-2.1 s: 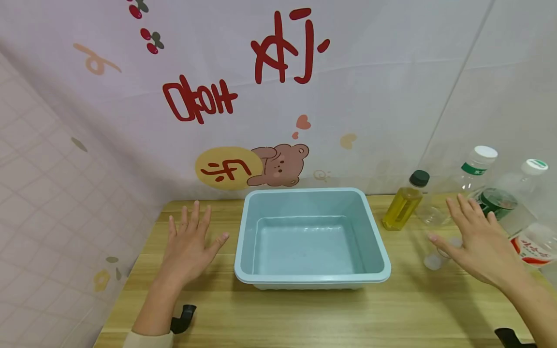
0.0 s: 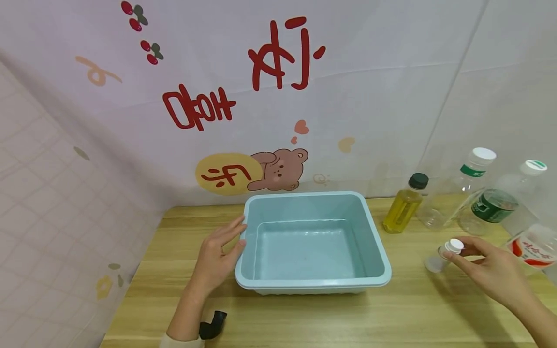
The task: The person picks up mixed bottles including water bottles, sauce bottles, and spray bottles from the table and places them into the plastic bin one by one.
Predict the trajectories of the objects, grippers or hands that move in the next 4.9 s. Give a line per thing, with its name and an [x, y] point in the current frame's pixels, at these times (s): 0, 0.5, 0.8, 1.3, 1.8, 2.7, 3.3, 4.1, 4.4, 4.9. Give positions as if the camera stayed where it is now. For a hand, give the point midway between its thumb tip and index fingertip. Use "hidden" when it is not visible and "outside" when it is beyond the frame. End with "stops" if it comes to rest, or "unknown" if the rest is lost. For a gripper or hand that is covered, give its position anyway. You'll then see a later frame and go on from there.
small clear bottle with white cap: [443, 257] [442, 257] [443, 255] [445, 240] [437, 224] [403, 200] [382, 189] [326, 178] [304, 173] [280, 189]
right hand: [450, 250] [451, 249] [455, 246] [454, 233] [451, 215] [414, 190] [389, 177] [327, 162] [303, 159] [277, 177]

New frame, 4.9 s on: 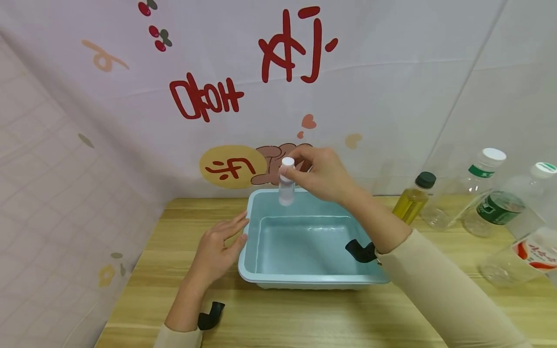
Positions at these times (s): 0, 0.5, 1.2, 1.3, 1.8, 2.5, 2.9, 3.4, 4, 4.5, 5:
small clear bottle with white cap: [287, 183] [279, 196] [279, 217] [278, 220] [278, 226] stops
right hand: [284, 171] [274, 188] [275, 213] [275, 216] [276, 222] [277, 215] [280, 202] [297, 192] [356, 180] [390, 181] [417, 175]

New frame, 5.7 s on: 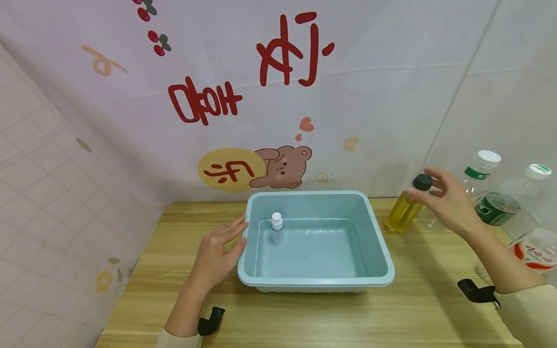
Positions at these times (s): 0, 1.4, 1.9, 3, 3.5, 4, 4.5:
yellow bottle with dark cap: [407, 206] [407, 206] [414, 197] [413, 171] [391, 160] [360, 152] [327, 165]
right hand: [422, 180] [418, 191] [429, 183] [427, 142] [404, 130] [369, 119] [330, 133]

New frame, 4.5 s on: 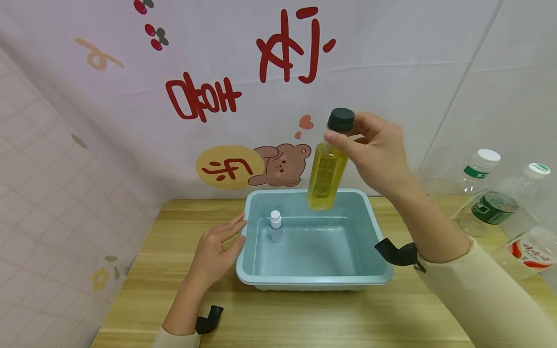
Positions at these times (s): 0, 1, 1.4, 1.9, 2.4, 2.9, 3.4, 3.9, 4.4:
yellow bottle with dark cap: [328, 164] [308, 182] [307, 189] [302, 208] [304, 219] stops
right hand: [331, 131] [305, 156] [301, 169] [297, 193] [302, 207] [302, 208] [303, 207] [310, 192] [328, 178]

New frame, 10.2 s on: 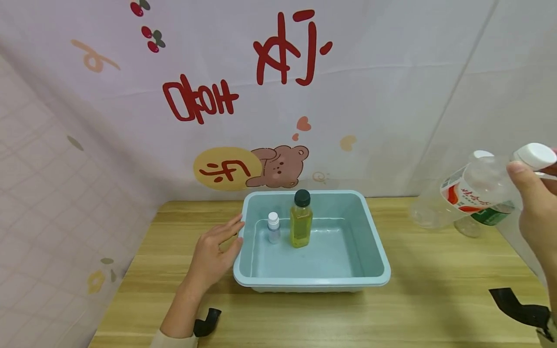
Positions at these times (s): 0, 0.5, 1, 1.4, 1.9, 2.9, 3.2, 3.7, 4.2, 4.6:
clear water bottle with red and white label: [467, 192] [437, 180] [396, 179] [362, 192] [346, 208] [336, 219] stops
right hand: [527, 154] [493, 143] [438, 146] [387, 167] [361, 187] [342, 200] [342, 199] [340, 196] stops

